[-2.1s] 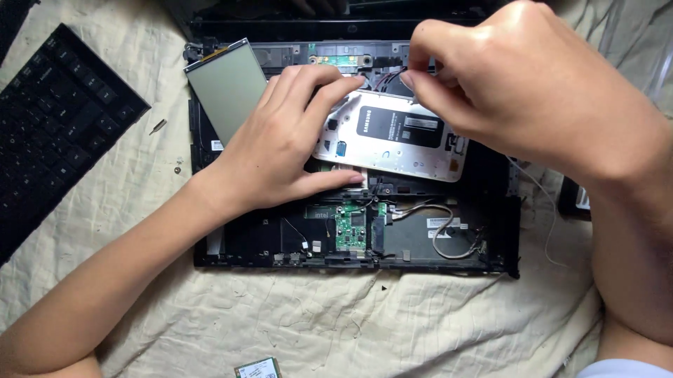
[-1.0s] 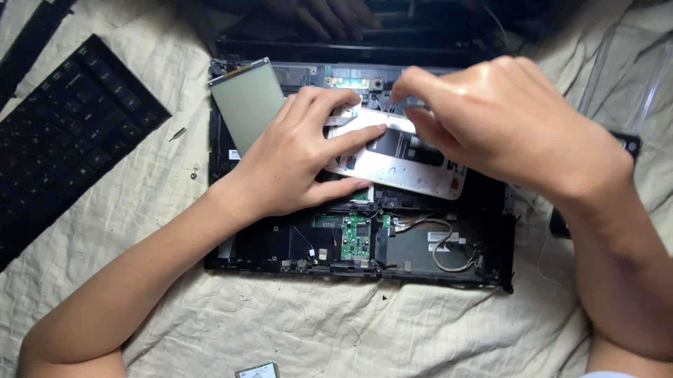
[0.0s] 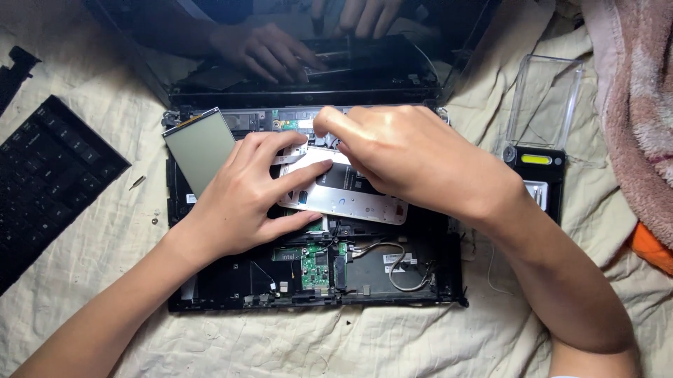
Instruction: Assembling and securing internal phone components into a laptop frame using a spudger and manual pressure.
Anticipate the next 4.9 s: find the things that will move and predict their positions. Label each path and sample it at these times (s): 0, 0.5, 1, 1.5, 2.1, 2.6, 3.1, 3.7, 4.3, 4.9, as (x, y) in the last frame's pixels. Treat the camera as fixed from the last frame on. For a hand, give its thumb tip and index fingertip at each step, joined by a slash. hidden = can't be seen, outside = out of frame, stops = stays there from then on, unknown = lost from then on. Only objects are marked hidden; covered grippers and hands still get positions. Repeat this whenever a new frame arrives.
white precision screwdriver: hidden hidden hidden (362, 138) (360, 138) (365, 134) (368, 146) (369, 148) (370, 146) (400, 125)
right hand: (342, 148)/(327, 133) (349, 150)/(329, 144) (347, 155)/(344, 128) (354, 146)/(348, 124) (355, 146)/(359, 138) (360, 148)/(366, 132) (364, 152)/(352, 135) (363, 156)/(350, 133) (363, 154)/(353, 135) (382, 138)/(374, 107)

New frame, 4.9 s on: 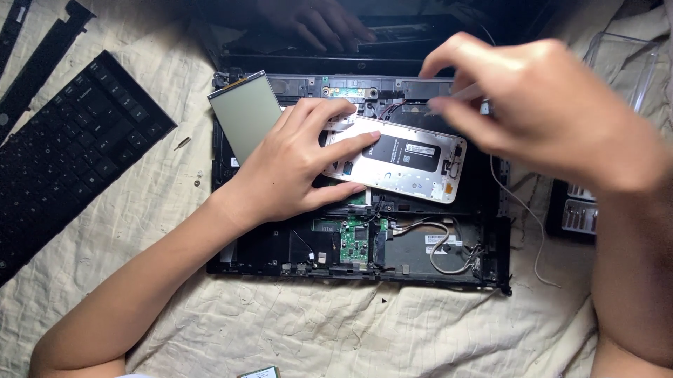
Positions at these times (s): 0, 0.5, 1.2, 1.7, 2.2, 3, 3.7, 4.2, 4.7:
white precision screwdriver: (463, 96) (494, 65) (461, 85) (391, 103) (385, 102) (374, 101) (391, 112) (391, 110) (390, 101)
right hand: (441, 109)/(436, 75) (473, 80)/(471, 50) (432, 93)/(429, 69) (391, 107)/(388, 88) (379, 95)/(391, 85) (377, 108)/(390, 97) (386, 115)/(380, 101) (390, 113)/(387, 102) (386, 113)/(390, 102)

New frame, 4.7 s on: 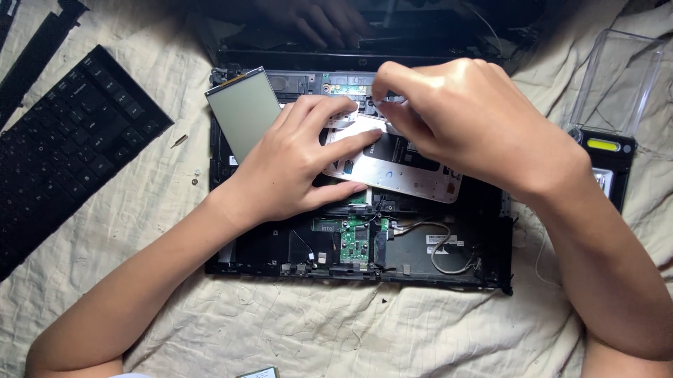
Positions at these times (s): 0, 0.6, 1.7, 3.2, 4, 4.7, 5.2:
white precision screwdriver: (393, 99) (398, 107) (465, 75) (500, 57) (455, 118) stops
right hand: (389, 111)/(393, 100) (394, 113)/(386, 94) (449, 89)/(435, 66) (487, 75)/(475, 53) (448, 112)/(453, 111) (441, 127)/(441, 114) (451, 130)/(430, 98)

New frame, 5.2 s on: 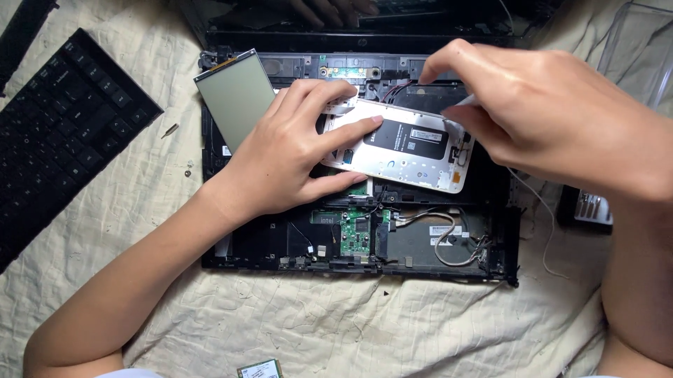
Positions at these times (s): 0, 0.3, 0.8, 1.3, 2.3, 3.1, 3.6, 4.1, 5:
right hand: (458, 114)/(436, 79) (438, 108)/(461, 89) (462, 112)/(444, 87) (452, 104)/(455, 91) (451, 120)/(448, 90) (457, 115)/(458, 99) (469, 111)/(467, 101) (456, 111)/(473, 101) (464, 107)/(462, 96)

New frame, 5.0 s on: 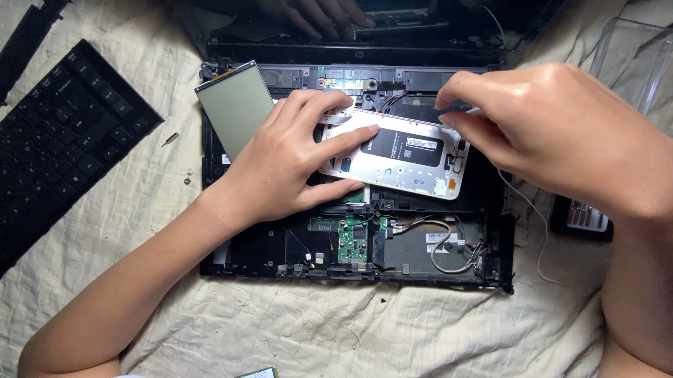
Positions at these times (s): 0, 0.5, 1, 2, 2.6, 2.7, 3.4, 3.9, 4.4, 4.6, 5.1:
white precision screwdriver: (470, 113) (471, 112) (472, 111) (458, 117) (490, 105) (502, 84) (432, 131) (426, 125) (500, 56) (486, 64) (509, 57)
right hand: (458, 119)/(456, 109) (459, 117)/(458, 111) (458, 118)/(457, 112) (455, 124)/(448, 105) (451, 121)/(465, 113) (459, 107)/(483, 113) (464, 125)/(465, 131) (457, 113)/(456, 123) (510, 61)/(501, 59) (489, 69)/(492, 64) (489, 60)/(497, 57)

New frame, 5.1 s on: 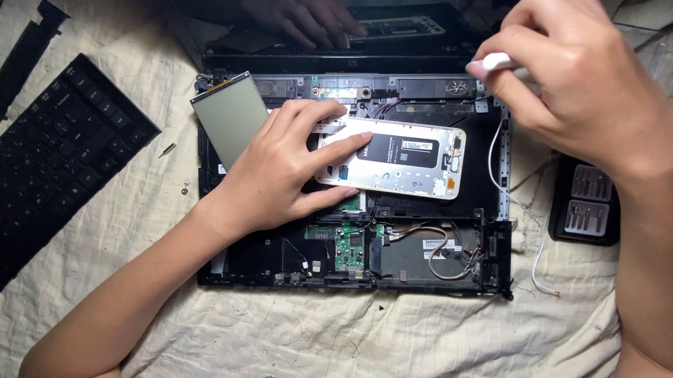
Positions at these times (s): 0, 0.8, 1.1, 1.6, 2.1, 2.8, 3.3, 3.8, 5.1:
white precision screwdriver: (502, 62) (457, 152) (441, 174) (437, 168) hidden hidden (414, 166) (409, 165) (407, 167)
left hand: (356, 189)/(367, 133) (357, 189)/(356, 120) (357, 188)/(355, 119) (357, 187)/(353, 120) (357, 188)/(353, 121) (356, 186)/(354, 123) (355, 186)/(358, 128) stops
right hand: (481, 66)/(490, 62) (427, 167)/(448, 157) (415, 174)/(433, 174) (410, 162)/(437, 168) (394, 157)/(403, 151) (407, 165)/(384, 142) (393, 170)/(408, 149) (403, 167)/(404, 151) (408, 168)/(403, 149)

